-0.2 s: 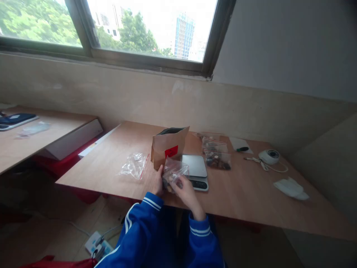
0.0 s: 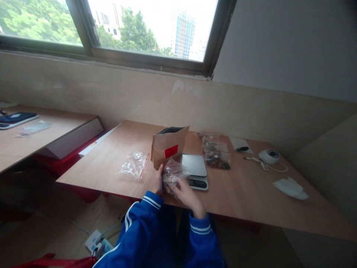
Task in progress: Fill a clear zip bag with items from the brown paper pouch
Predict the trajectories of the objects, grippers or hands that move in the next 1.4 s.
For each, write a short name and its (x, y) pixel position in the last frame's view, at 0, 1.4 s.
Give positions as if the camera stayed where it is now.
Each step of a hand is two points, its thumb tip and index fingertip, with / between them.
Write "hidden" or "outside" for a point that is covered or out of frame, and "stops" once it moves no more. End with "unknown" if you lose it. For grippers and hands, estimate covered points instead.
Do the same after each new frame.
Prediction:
right hand: (170, 183)/(168, 173) (176, 170)/(176, 165)

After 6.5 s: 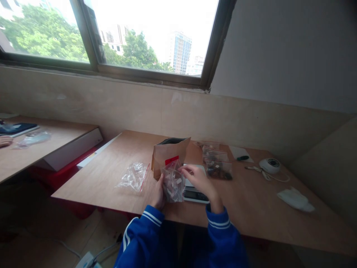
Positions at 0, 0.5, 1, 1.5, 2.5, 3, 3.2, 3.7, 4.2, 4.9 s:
clear zip bag: (174, 182) (177, 186) (177, 186) (179, 189) (178, 188) (177, 190) (176, 190) (178, 191) (182, 193) (180, 198)
small brown dried piece: hidden hidden hidden (172, 197) (189, 137) hidden hidden hidden hidden hidden
left hand: (165, 173)/(172, 171) (168, 176)/(172, 175) stops
right hand: (182, 169)/(177, 171) (171, 200)/(165, 184) (171, 200)/(167, 195) (172, 202)/(168, 199) (188, 140)/(185, 136) (176, 143)/(173, 142) (182, 144)/(177, 139) (183, 187)/(190, 177) (194, 186)/(193, 182) (187, 190)/(189, 188)

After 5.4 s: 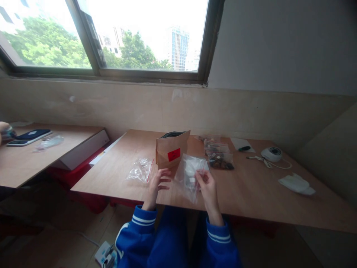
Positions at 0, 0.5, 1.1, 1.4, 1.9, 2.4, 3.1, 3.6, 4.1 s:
clear zip bag: (190, 177) (168, 175) (136, 168) (141, 170) stops
clear zip bag of dark dried pieces: (221, 159) (221, 159) (218, 159) (221, 161) (218, 160) (191, 184) (184, 184) (189, 187) (187, 187)
left hand: (161, 170)/(167, 170) (157, 179)/(157, 177) (132, 171)/(120, 165) (142, 174)/(143, 166) (170, 172)/(173, 169) (185, 177)/(186, 181) (183, 182)/(183, 189) (185, 182)/(186, 190) (187, 184)/(187, 191)
right hand: (195, 172)/(197, 173) (205, 174)/(197, 173) (220, 153)/(219, 150) (225, 156)/(224, 156) (217, 159)/(215, 159) (189, 179)/(188, 182) (184, 183)/(184, 186) (185, 188)/(187, 190) (188, 183)/(190, 186)

